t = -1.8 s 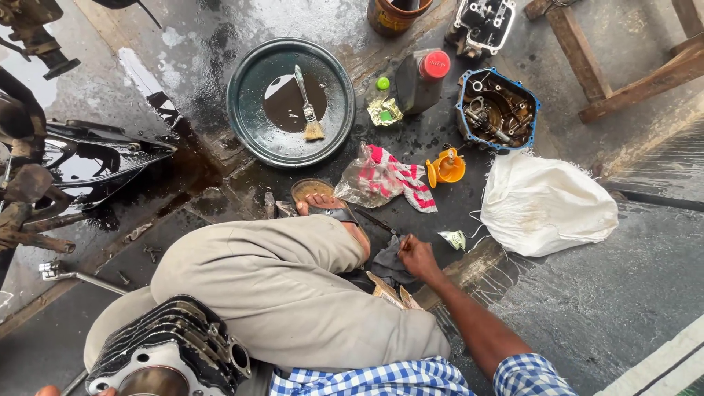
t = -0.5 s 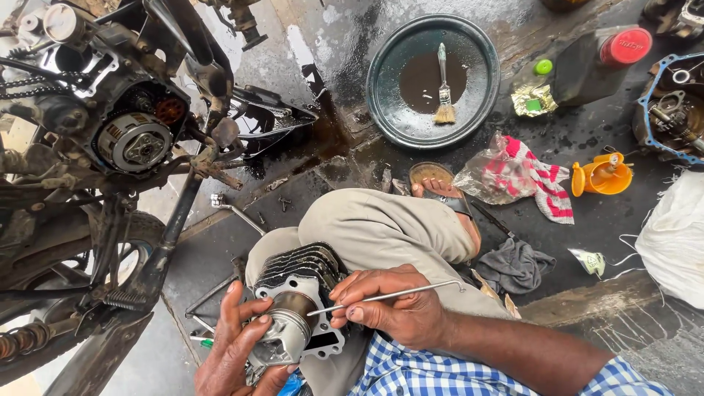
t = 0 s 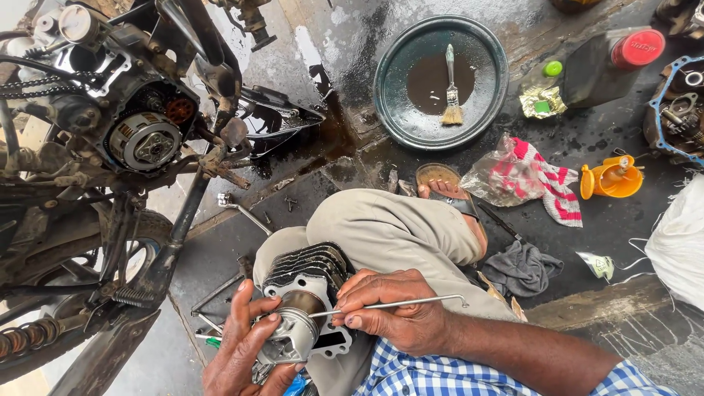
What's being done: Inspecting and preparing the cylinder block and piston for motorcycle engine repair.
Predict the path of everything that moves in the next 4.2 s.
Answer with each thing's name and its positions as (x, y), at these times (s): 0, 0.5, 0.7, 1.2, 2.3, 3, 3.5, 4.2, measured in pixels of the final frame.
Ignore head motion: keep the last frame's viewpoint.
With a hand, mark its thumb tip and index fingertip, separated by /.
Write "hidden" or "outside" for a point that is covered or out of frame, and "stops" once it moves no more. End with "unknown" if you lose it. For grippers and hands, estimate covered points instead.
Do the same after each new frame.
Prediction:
thin metal rod with hooked end: (389, 305) (388, 305) (389, 308) (391, 315) (387, 332) (397, 334) (396, 344) (391, 350)
right hand: (353, 324)/(342, 314) (351, 325)/(342, 313) (349, 325)/(342, 315) (348, 329)/(342, 316) (342, 342)/(339, 325) (352, 344)/(349, 332) (350, 347)/(350, 332) (343, 349)/(344, 334)

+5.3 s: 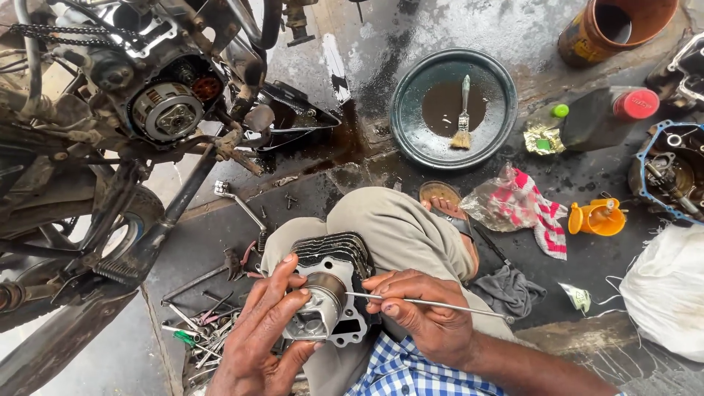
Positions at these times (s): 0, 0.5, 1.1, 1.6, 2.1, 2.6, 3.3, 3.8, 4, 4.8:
finned engine cylinder block: (331, 279) (337, 280) (335, 278) (336, 279) (336, 279) (334, 282) (337, 282) (342, 287) (340, 297) (318, 313)
silver piston: (313, 315) (316, 316) (315, 313) (316, 312) (316, 313) (315, 316) (319, 316) (319, 311) (322, 313) (289, 265)
thin metal rod with hooked end: (429, 304) (430, 303) (428, 322) (430, 329) (426, 336) (426, 352) (427, 325) (428, 303) (388, 322) (356, 269)
left hand: (323, 349)/(304, 294) (324, 349)/(305, 291) (324, 343)/(305, 290) (325, 345)/(307, 289) (324, 347)/(308, 290) (325, 346)/(308, 293) (325, 341)/(310, 295) (325, 336)/(311, 287) (323, 337)/(311, 291) (296, 282)/(292, 241)
right hand: (391, 309)/(384, 298) (394, 312)/(388, 300) (383, 326)/(380, 315) (382, 331)/(377, 320) (378, 334)/(372, 321) (377, 345)/(371, 331) (379, 325)/(374, 311) (394, 286)/(382, 261) (366, 331)/(363, 275) (327, 257)/(327, 231)

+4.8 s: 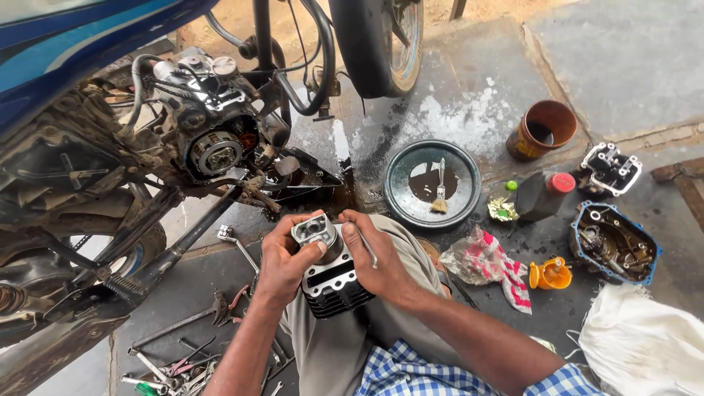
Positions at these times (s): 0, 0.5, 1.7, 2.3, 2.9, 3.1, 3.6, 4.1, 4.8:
finned engine cylinder block: (333, 277) (350, 284) (358, 260) (362, 244) (362, 240) (363, 240) (360, 242) stops
silver piston: (316, 234) (329, 236) (350, 265) (346, 277) (347, 274) (348, 276) (348, 279) stops
thin metal rod with hooked end: (366, 243) (399, 241) (395, 293) (438, 251) (400, 272) (390, 272) (384, 271) stops
left hand: (321, 246)/(318, 219) (333, 244)/(335, 230) (342, 282)/(358, 239) (342, 286)/(347, 253) (337, 279)/(340, 265) (337, 282)/(341, 266) (348, 296)/(345, 265) (350, 298)/(346, 264) (349, 301)/(345, 275)
right hand: (348, 227)/(345, 216) (385, 215)/(379, 202) (386, 317)/(389, 282) (420, 251)/(403, 240) (390, 285)/(394, 257) (394, 289)/(399, 259) (392, 291)/(395, 261) (391, 293)/(393, 261) (384, 289)/(390, 264)

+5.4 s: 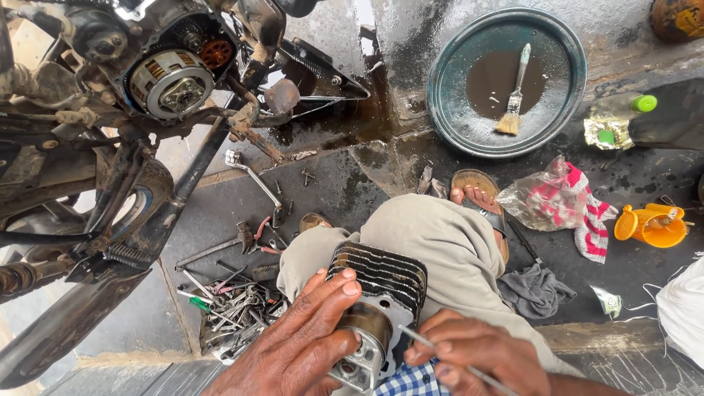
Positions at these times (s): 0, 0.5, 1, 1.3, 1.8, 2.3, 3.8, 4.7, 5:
finned engine cylinder block: (374, 297) (373, 286) (351, 323) (350, 336) (346, 346) (337, 345) (377, 334) (366, 362) (360, 361)
silver piston: (354, 362) (348, 340) (333, 340) (339, 347) (337, 344) (322, 330) (367, 282) (351, 318) (348, 321)
thin metal rod with hooked end: (462, 364) (477, 364) (425, 349) (420, 343) (415, 356) (402, 338) (430, 363) (483, 343) (480, 309)
left hand: (340, 383)/(344, 344) (337, 368)/(344, 321) (335, 377)/(333, 314) (337, 381)/(339, 324) (330, 369)/(341, 322) (326, 363)/(330, 303) (371, 307)/(373, 254) (349, 348)/(356, 277) (346, 352)/(350, 290)
right hand: (444, 366)/(441, 349) (433, 353)/(426, 338) (381, 338)/(394, 291) (379, 342)/(394, 294) outside/(396, 297) (371, 377)/(379, 279) (407, 366)/(435, 317) (436, 340)/(425, 328) (430, 317)/(421, 315)

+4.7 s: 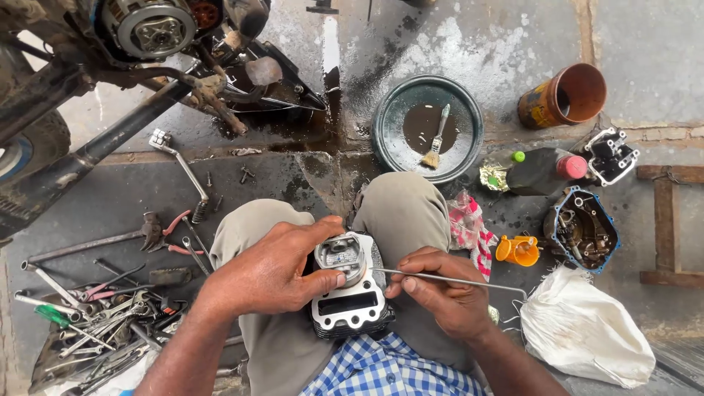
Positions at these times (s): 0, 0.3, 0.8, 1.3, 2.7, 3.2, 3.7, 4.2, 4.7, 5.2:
thin metal rod with hooked end: (449, 279) (455, 247) (435, 217) (423, 212) (399, 209) (402, 218) (405, 220) (409, 223) (416, 219) (374, 208)
left hand: (342, 280)/(345, 225) (338, 284)/(340, 235) (336, 280)/(336, 235) (335, 281)/(334, 232) (337, 282)/(338, 238) (333, 281)/(333, 234) (335, 281)/(335, 231) (340, 280)/(341, 228) (343, 283)/(337, 232) (337, 284)/(329, 239)
right hand: (410, 282)/(401, 272) (411, 258)/(404, 257) (394, 244)/(388, 246) (387, 242)/(380, 244) (379, 246)/(366, 246) (381, 250)/(369, 250) (383, 251)/(370, 254) (387, 253)/(375, 255) (391, 249)/(381, 247) (368, 230)/(353, 220)

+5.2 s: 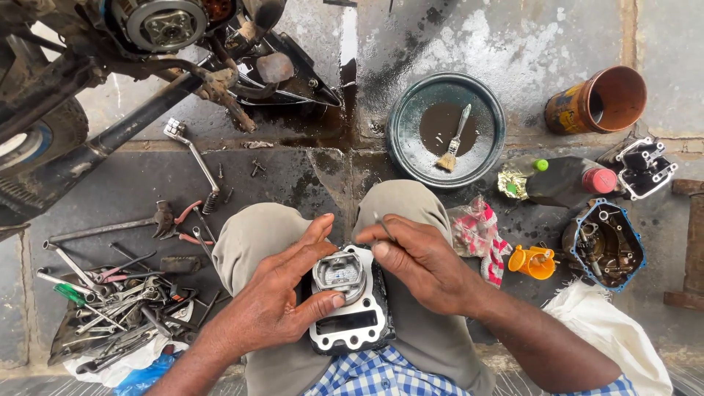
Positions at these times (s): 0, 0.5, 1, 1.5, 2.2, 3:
finned engine cylinder block: (349, 310) (347, 310) (346, 306) (346, 310) (343, 318) (335, 318)
thin metal rod with hooked end: (384, 228) (342, 259) (334, 272) (333, 270) (349, 253) (347, 261)
left hand: (341, 304)/(336, 253) (344, 298)/(338, 252) (343, 297)/(338, 244) (342, 295)/(340, 245) (324, 268)/(338, 246) (324, 267)/(341, 256)
right hand: (376, 252)/(361, 238) (355, 287)/(349, 257) (352, 288)/(350, 248) (353, 288)/(351, 249) (358, 289)/(349, 246) (350, 293)/(348, 247)

